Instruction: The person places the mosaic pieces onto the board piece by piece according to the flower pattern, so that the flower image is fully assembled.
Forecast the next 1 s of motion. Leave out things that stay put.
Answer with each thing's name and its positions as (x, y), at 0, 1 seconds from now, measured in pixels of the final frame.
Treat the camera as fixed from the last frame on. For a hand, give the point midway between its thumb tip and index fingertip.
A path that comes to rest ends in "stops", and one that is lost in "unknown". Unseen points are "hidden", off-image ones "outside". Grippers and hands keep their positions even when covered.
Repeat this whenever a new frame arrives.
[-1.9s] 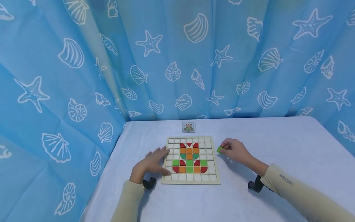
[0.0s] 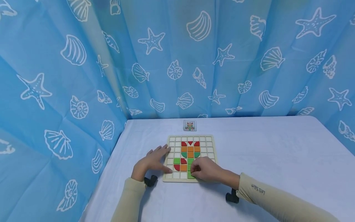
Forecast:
left hand: (175, 157) (186, 165)

